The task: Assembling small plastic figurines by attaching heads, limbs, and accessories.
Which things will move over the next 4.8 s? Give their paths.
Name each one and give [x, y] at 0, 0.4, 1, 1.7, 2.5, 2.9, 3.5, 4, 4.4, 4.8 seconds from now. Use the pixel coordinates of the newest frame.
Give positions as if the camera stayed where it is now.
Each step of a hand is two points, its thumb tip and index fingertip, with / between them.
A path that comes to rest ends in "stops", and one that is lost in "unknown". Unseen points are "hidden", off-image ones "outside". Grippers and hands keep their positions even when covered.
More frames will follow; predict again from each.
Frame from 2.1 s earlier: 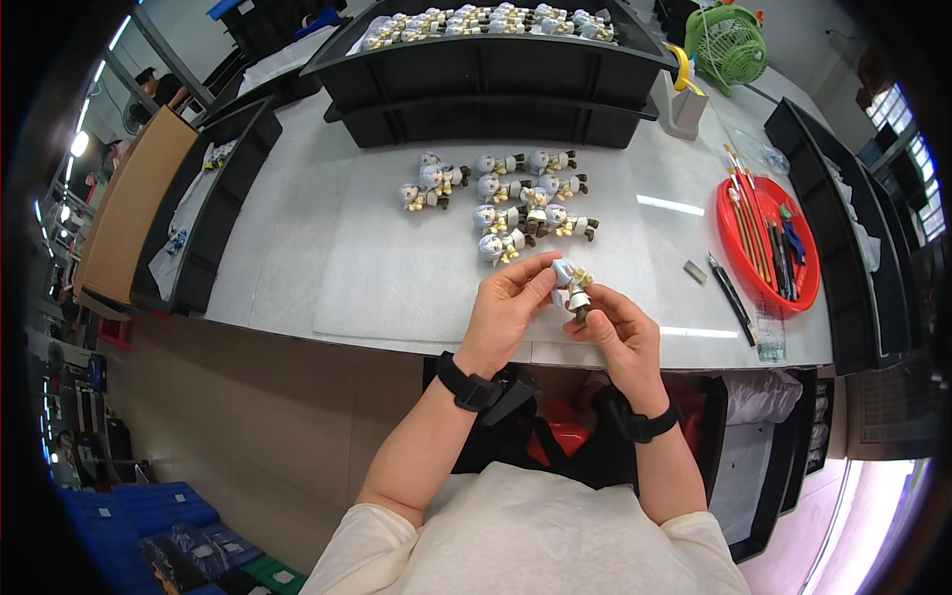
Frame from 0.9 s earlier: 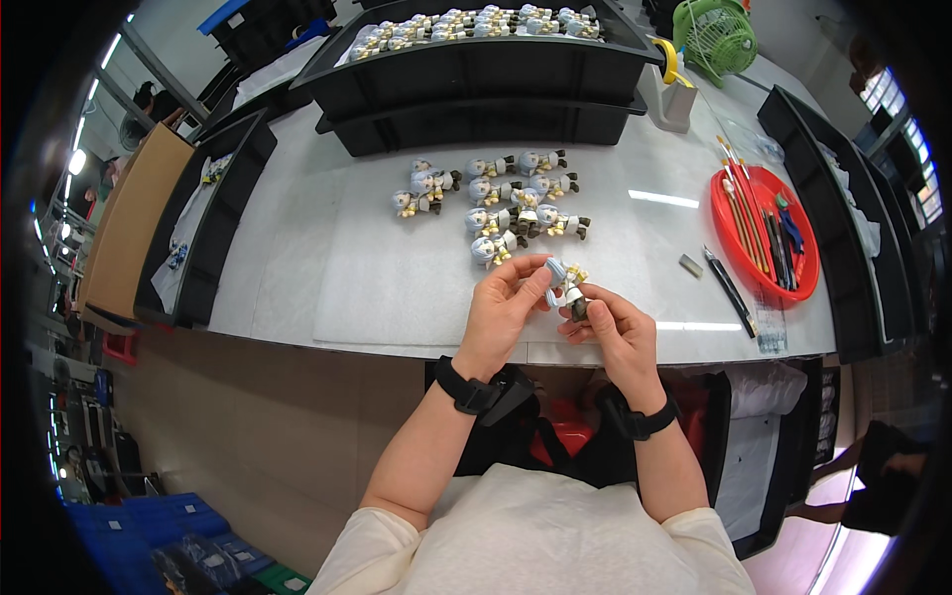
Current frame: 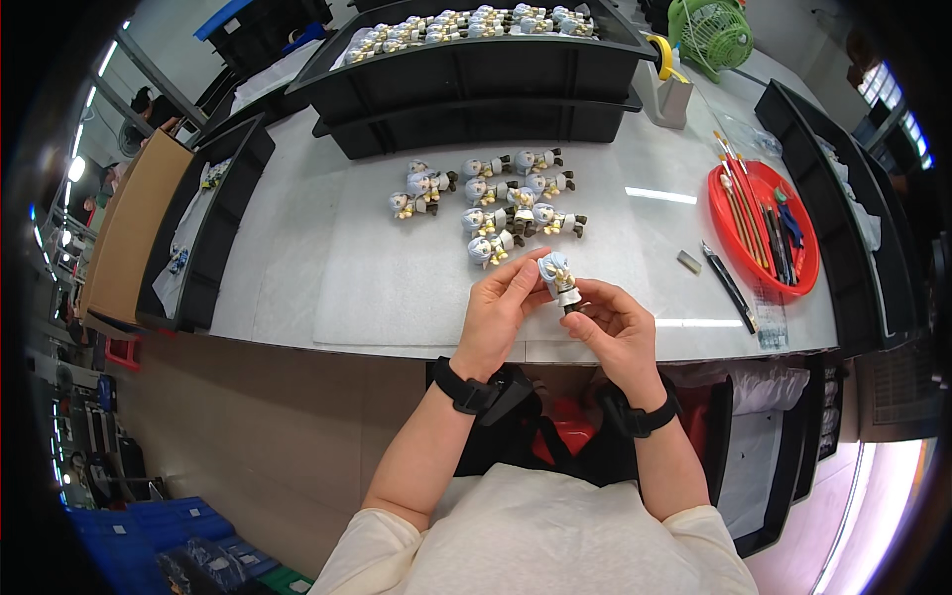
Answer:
left hand: [530, 265]/[551, 251] [530, 267]/[548, 249] [525, 267]/[543, 254] [525, 269]/[541, 251] [530, 268]/[546, 254] [531, 267]/[543, 258] [537, 287]/[542, 252] [547, 301]/[543, 251] [554, 315]/[551, 265] [543, 307]/[544, 267]

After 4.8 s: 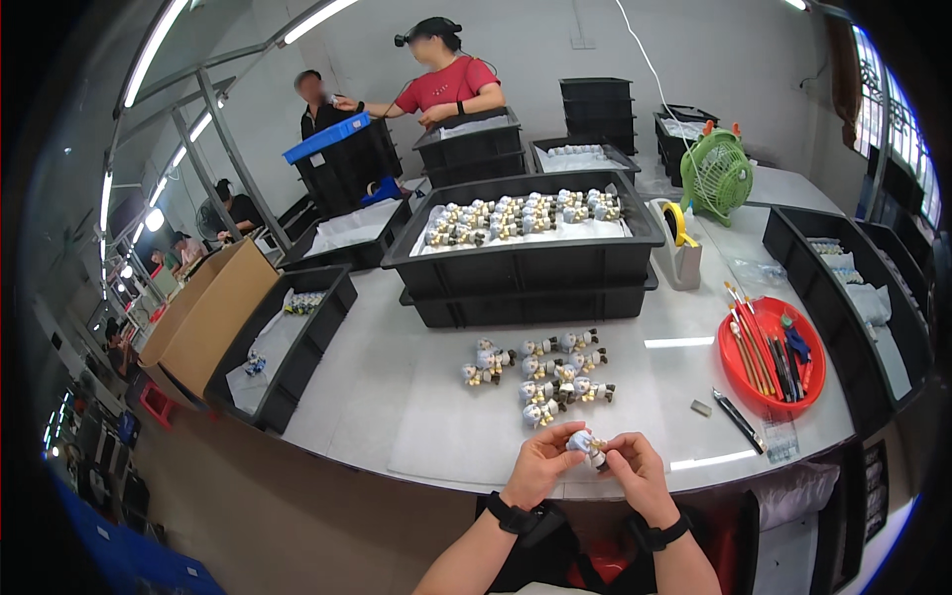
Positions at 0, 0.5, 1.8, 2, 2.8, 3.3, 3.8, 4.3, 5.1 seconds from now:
small blue-haired figurine in white outfit: [589, 448] [596, 455] [759, 553] hidden hidden hidden hidden hidden hidden
left hand: [581, 455]/[583, 425] [583, 459]/[591, 430] [564, 437]/[571, 424] [573, 440]/[580, 425] [585, 425]/[594, 412] [587, 423]/[595, 410] [591, 424]/[599, 410] [590, 415]/[597, 402] [598, 415]/[606, 404]
right hand: [608, 458]/[610, 446] [604, 470]/[609, 455] [752, 556]/[760, 552] [774, 548]/[784, 538] [665, 425]/[669, 414] [666, 425]/[670, 419] [671, 420]/[673, 415] [671, 412]/[672, 409] [678, 413]/[677, 410]

